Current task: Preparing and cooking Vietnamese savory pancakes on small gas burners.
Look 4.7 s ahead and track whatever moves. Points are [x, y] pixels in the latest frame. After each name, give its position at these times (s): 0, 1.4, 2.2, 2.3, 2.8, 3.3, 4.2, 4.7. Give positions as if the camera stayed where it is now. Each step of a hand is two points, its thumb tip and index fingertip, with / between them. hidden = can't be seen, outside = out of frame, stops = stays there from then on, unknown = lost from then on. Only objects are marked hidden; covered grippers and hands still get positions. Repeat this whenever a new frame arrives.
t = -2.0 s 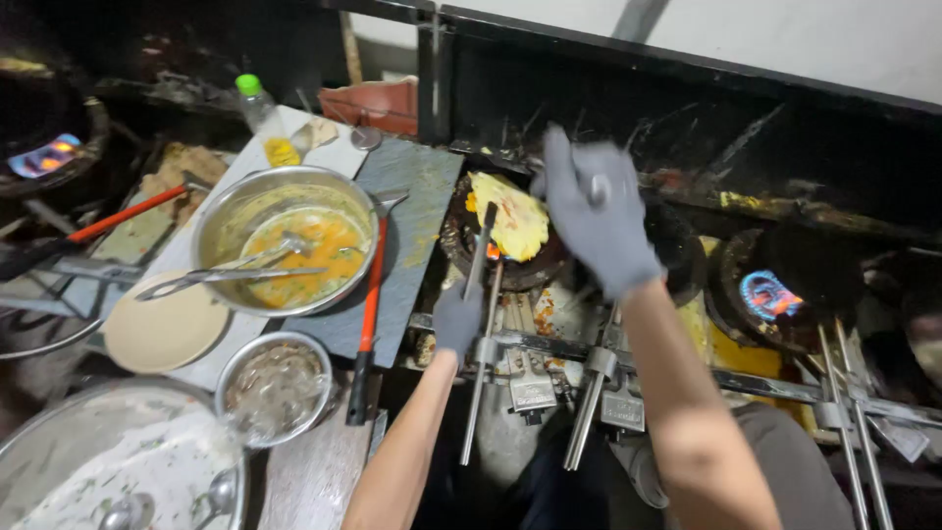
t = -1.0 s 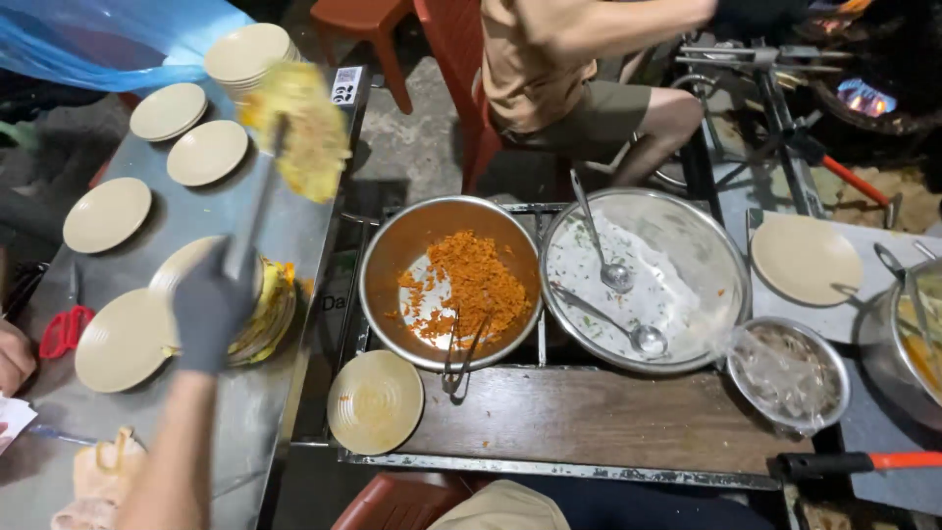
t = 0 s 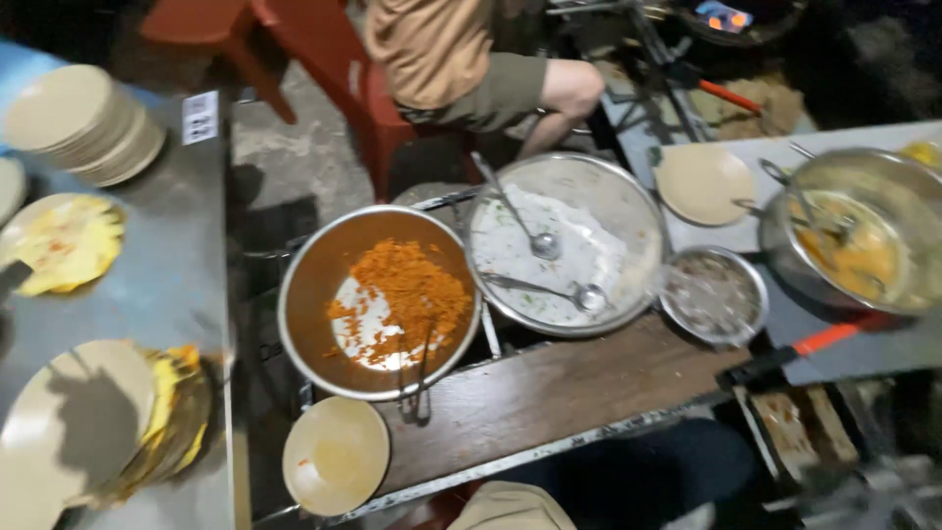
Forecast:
long flat metal tongs: [12, 277] [524, 371] stops
steel batter ladle: [559, 293] [530, 317] [480, 298] [476, 297] [629, 339] outside outside outside
left hand: [128, 379]/[115, 381] [523, 324]/[534, 313] [430, 297]/[448, 300] [427, 298]/[445, 301] [584, 301]/[603, 319] outside outside outside
right hand: [808, 481]/[806, 489] [826, 481]/[825, 490] outside outside outside outside outside outside

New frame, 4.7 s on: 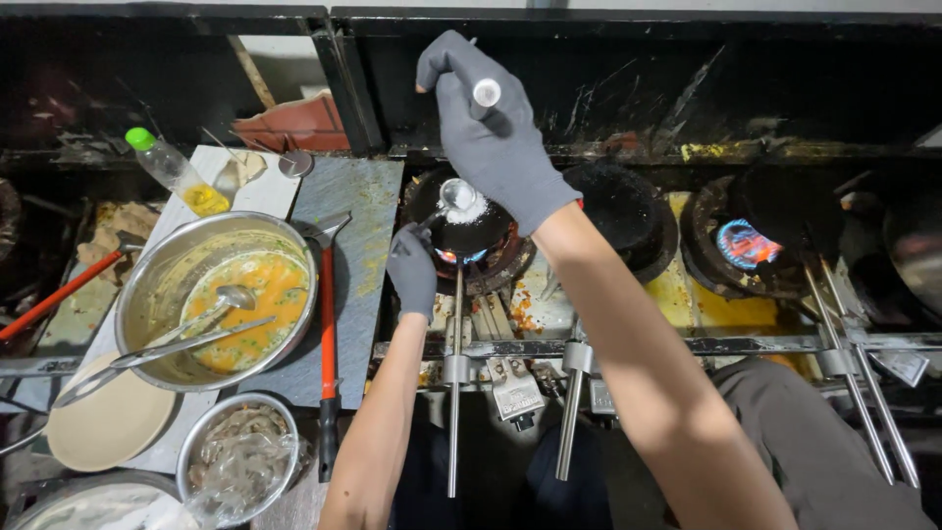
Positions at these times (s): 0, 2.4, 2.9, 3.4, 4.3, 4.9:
steel batter ladle: [442, 211] outside stops
round black press lid with steel handle: [474, 130] hidden hidden hidden [471, 152] [475, 186]
steel serving tongs: hidden outside outside outside [442, 237] [411, 252]
left hand: [406, 231]/[419, 226] outside outside outside [432, 263]/[424, 248] [409, 296]/[400, 280]

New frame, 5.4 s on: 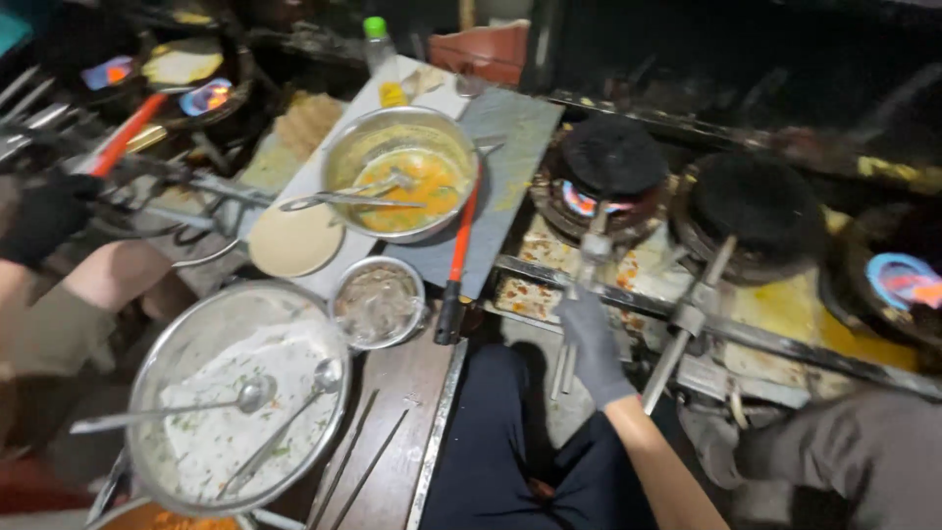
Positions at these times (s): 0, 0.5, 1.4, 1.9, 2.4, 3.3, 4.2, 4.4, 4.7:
round black press lid with steel handle: [612, 156] [646, 153] [640, 147] [644, 125] [656, 138] stops
metal locking sleeve: hidden hidden [581, 375] [593, 307] [606, 272] stops
right hand: [568, 320]/[563, 309] [568, 307]/[581, 285] [566, 340]/[586, 318] [563, 310]/[569, 328] [573, 315]/[586, 329] [574, 303]/[578, 320] [577, 301]/[584, 306] stops

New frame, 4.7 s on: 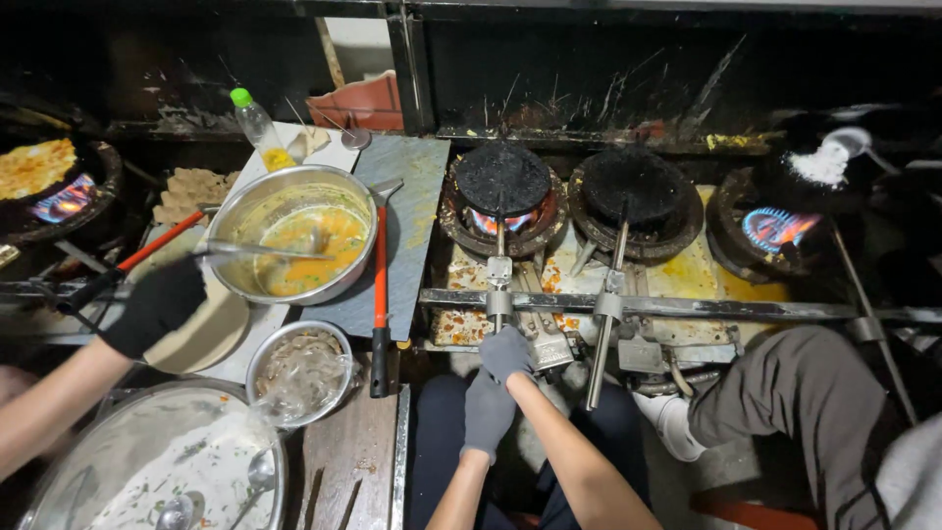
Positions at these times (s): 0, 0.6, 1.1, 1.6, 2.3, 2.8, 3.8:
long flat metal tongs: [333, 502] [333, 502] [333, 502] [377, 430] [440, 328] [411, 190] hidden
left hand: [508, 376]/[504, 367] [506, 386]/[496, 386] [191, 234]/[184, 231] [347, 405]/[345, 386] [449, 378]/[453, 383] [398, 213]/[392, 206] [425, 195]/[423, 199]

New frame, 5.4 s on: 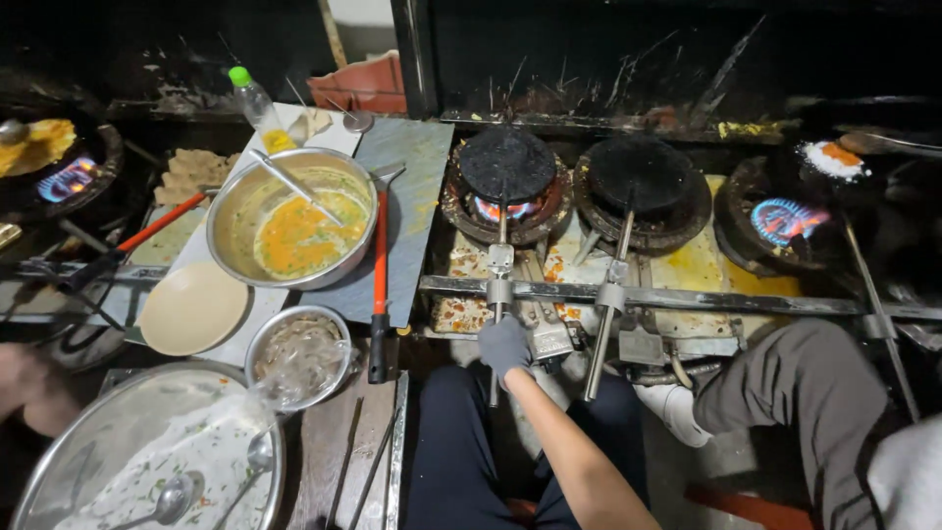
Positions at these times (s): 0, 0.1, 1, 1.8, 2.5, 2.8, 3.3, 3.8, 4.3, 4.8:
right hand: [488, 318]/[494, 329] [488, 318]/[494, 328] [492, 310]/[500, 320] [489, 311]/[497, 322] [488, 312]/[495, 321] [487, 312]/[496, 322] [487, 310]/[495, 320] [482, 315]/[482, 333] [481, 311]/[485, 327] [475, 294]/[497, 312]

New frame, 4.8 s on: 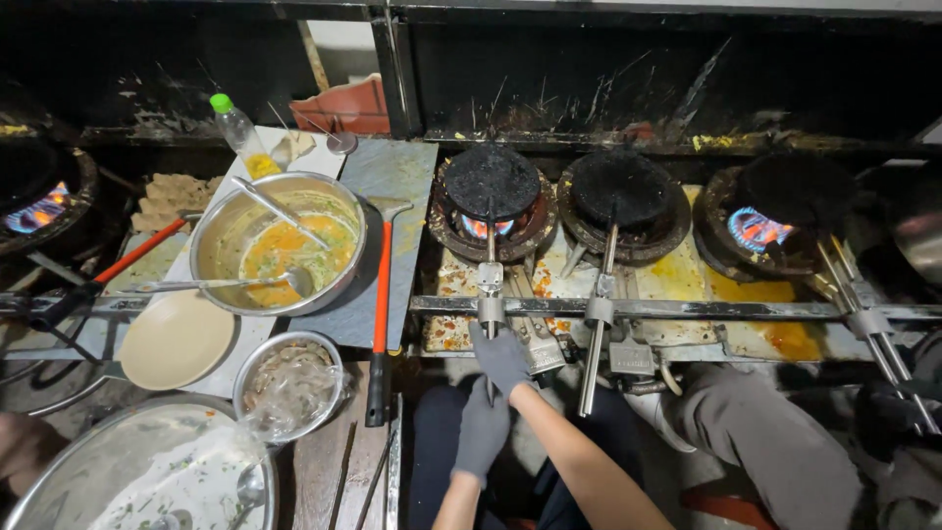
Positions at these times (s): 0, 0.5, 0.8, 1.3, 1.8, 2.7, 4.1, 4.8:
round black press lid with steel handle: [492, 183] [492, 183] [492, 183] [492, 183] [492, 183] [479, 201] [488, 142] [498, 132]
red-handled scraper: [381, 305] [381, 305] [381, 305] [381, 305] [381, 305] [399, 310] [472, 241] [492, 226]
metal locking sleeve: [490, 311] [497, 314] [496, 342] [495, 396] [493, 460] hidden hidden hidden
left hand: [505, 392]/[497, 377] [506, 378]/[501, 387] [504, 378]/[497, 396] [500, 388]/[495, 388] [506, 451]/[478, 421] [411, 411]/[401, 396] [466, 283]/[465, 289] [492, 266]/[492, 274]
right hand: [473, 325]/[495, 342] [478, 303]/[483, 320] [476, 302]/[478, 317] [479, 340]/[487, 361] [487, 324]/[483, 337] [460, 394]/[459, 386] [449, 90]/[473, 124] [456, 73]/[479, 110]

